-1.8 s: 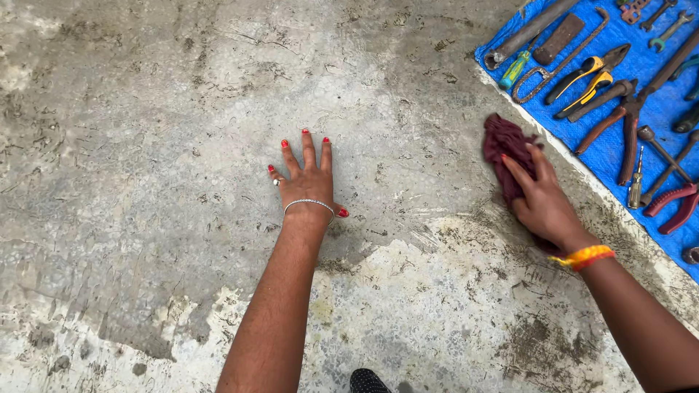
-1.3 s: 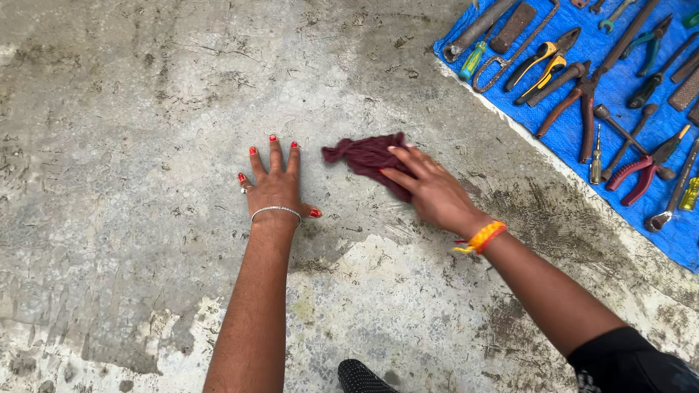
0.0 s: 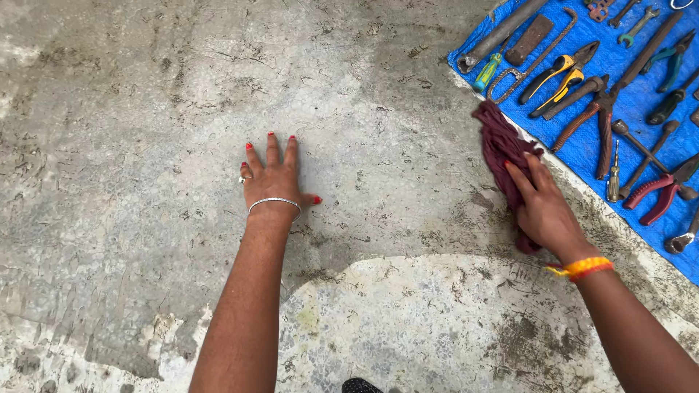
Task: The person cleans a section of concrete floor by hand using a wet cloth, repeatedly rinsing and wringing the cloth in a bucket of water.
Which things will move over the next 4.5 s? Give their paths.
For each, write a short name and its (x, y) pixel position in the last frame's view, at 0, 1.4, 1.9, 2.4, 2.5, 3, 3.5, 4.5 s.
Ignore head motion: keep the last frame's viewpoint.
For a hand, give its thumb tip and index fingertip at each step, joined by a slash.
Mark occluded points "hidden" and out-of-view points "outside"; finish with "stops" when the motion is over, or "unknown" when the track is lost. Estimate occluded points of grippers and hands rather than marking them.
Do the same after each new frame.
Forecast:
maroon cleaning cloth: (507, 162) (388, 149) (382, 145) (364, 117) (374, 94) (283, 96) (221, 164) (406, 155)
left hand: (319, 206)/(291, 138) (329, 212)/(307, 143) (325, 210)/(304, 141) (329, 215)/(307, 144) (329, 212)/(306, 141) (284, 177)/(250, 125) (205, 232)/(199, 180) (302, 206)/(313, 164)
right hand: (529, 209)/(509, 163) (397, 124)/(387, 102) (442, 100)/(461, 72) (356, 149)/(352, 122) (369, 130)/(367, 106) (290, 146)/(278, 110) (252, 192)/(234, 172) (430, 197)/(414, 165)

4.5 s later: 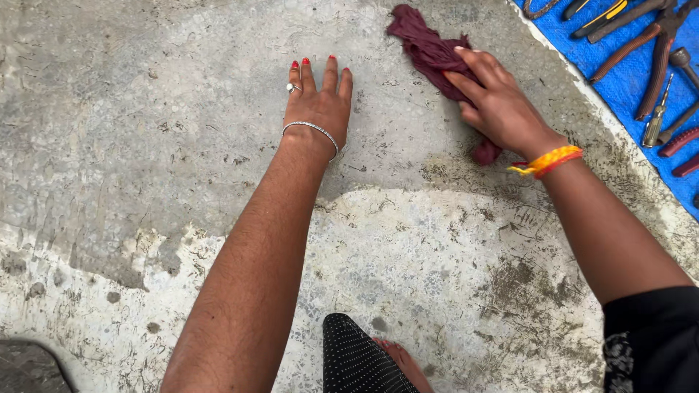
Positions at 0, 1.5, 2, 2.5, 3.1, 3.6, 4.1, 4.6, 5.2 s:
maroon cleaning cloth: (441, 66) (218, 98) outside (296, 105) hidden outside outside outside outside
left hand: (329, 113)/(343, 68) (180, 90)/(149, 61) (124, 123)/(93, 99) (113, 196)/(103, 174) unknown
right hand: (462, 113)/(449, 75) (192, 132)/(181, 97) (254, 5)/outside (283, 139)/(287, 103) unknown

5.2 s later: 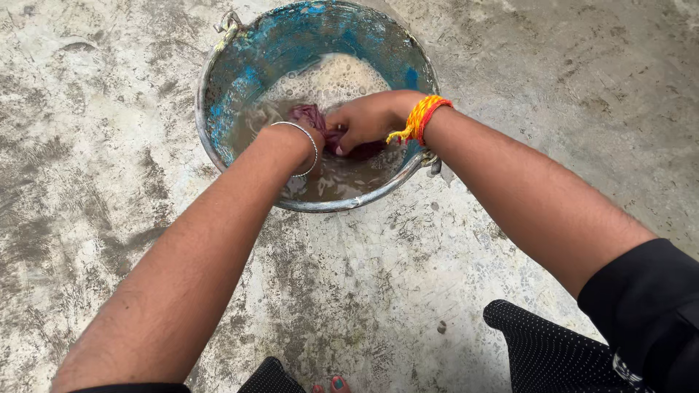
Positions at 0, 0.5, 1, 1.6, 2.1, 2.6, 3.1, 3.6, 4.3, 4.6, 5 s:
maroon cleaning cloth: (333, 135) (362, 116) (361, 70) (371, 105) (379, 133) (382, 120) (372, 139) (381, 102) (333, 147) (331, 103) (340, 85)
left hand: (321, 177)/(315, 144) (320, 168)/(307, 150) (313, 149)/(301, 124) (325, 167)/(316, 155) (311, 154)/(314, 127) (315, 158)/(318, 135) (353, 188)/(363, 115) (355, 139)/(354, 121) (332, 148)/(334, 135) (312, 87)/(309, 72) (324, 161)/(331, 149)
right hand: (340, 146)/(333, 134) (358, 110)/(357, 108) unknown

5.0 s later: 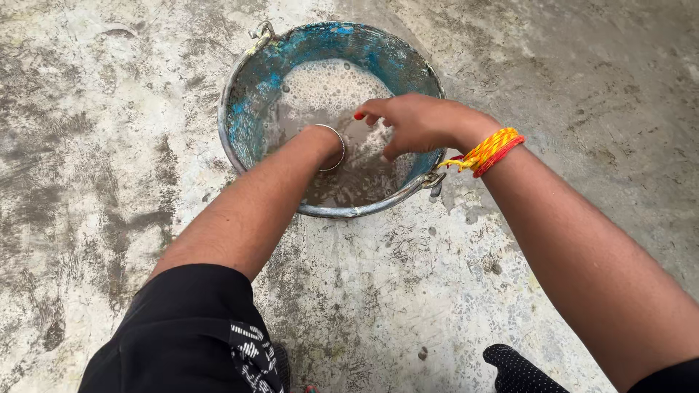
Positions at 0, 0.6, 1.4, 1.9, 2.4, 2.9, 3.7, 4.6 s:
maroon cleaning cloth: (353, 88) (370, 64) (397, 117) (410, 144) (386, 150) (396, 86) (379, 100) (373, 103)
left hand: (326, 162)/(333, 152) (368, 14)/(364, 23) (334, 155)/(346, 120) (336, 147)/(347, 122) (345, 157)/(352, 112) (395, 168)/(370, 65) (368, 125)/(361, 78) (397, 146)/(388, 110)
right hand: (386, 159)/(359, 109) (353, 124)/(344, 67) (390, 174)/(375, 162) (440, 122)/(421, 106) (395, 161)/(388, 143) (423, 66)/(404, 35) (382, 126)/(371, 57) (373, 95)/(356, 57)

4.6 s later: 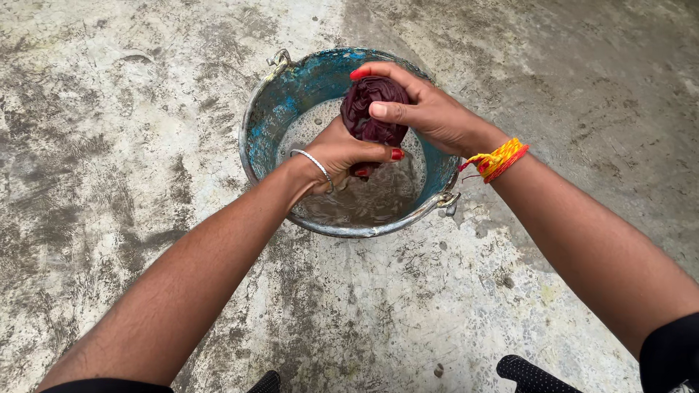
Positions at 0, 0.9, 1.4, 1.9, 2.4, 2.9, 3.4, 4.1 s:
maroon cleaning cloth: (374, 115) (374, 109) (452, 76) (695, 161) outside outside outside outside
left hand: (398, 155)/(388, 120) (394, 156)/(381, 144) (463, 124)/(459, 106) (649, 169)/(656, 144) (697, 202)/(676, 203) outside (649, 273)/(657, 258) outside
right hand: (374, 106)/(355, 71) (362, 102)/(373, 102) (442, 80)/(437, 62) (696, 184)/outside outside outside outside outside

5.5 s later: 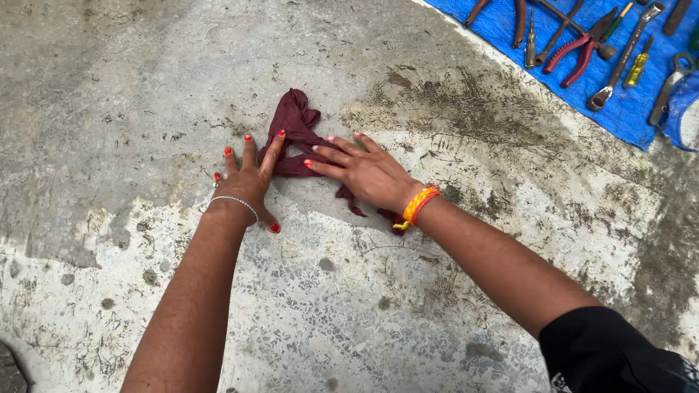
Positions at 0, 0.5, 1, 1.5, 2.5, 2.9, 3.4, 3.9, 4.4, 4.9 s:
maroon cleaning cloth: (307, 147) (517, 148) (413, 174) (421, 187) (296, 183) (334, 235) (321, 78) (132, 198) (379, 258) (126, 203)
left hand: (272, 233)/(277, 130) (270, 236)/(284, 150) (274, 234)/(286, 150) (274, 239)/(282, 156) (255, 268)/(201, 190) (248, 270)/(210, 196) (175, 295)/(140, 251) (184, 302)/(107, 274) (193, 317)/(110, 272) (154, 289)/(123, 274)
right hand: (351, 172)/(313, 159) (497, 175)/(481, 150) (454, 200)/(424, 179) (425, 221)/(382, 195) (294, 242)/(270, 201) (342, 269)/(306, 262) (314, 95)/(318, 67) (134, 225)/(115, 196) (399, 277)/(354, 289) (135, 227)/(96, 214)

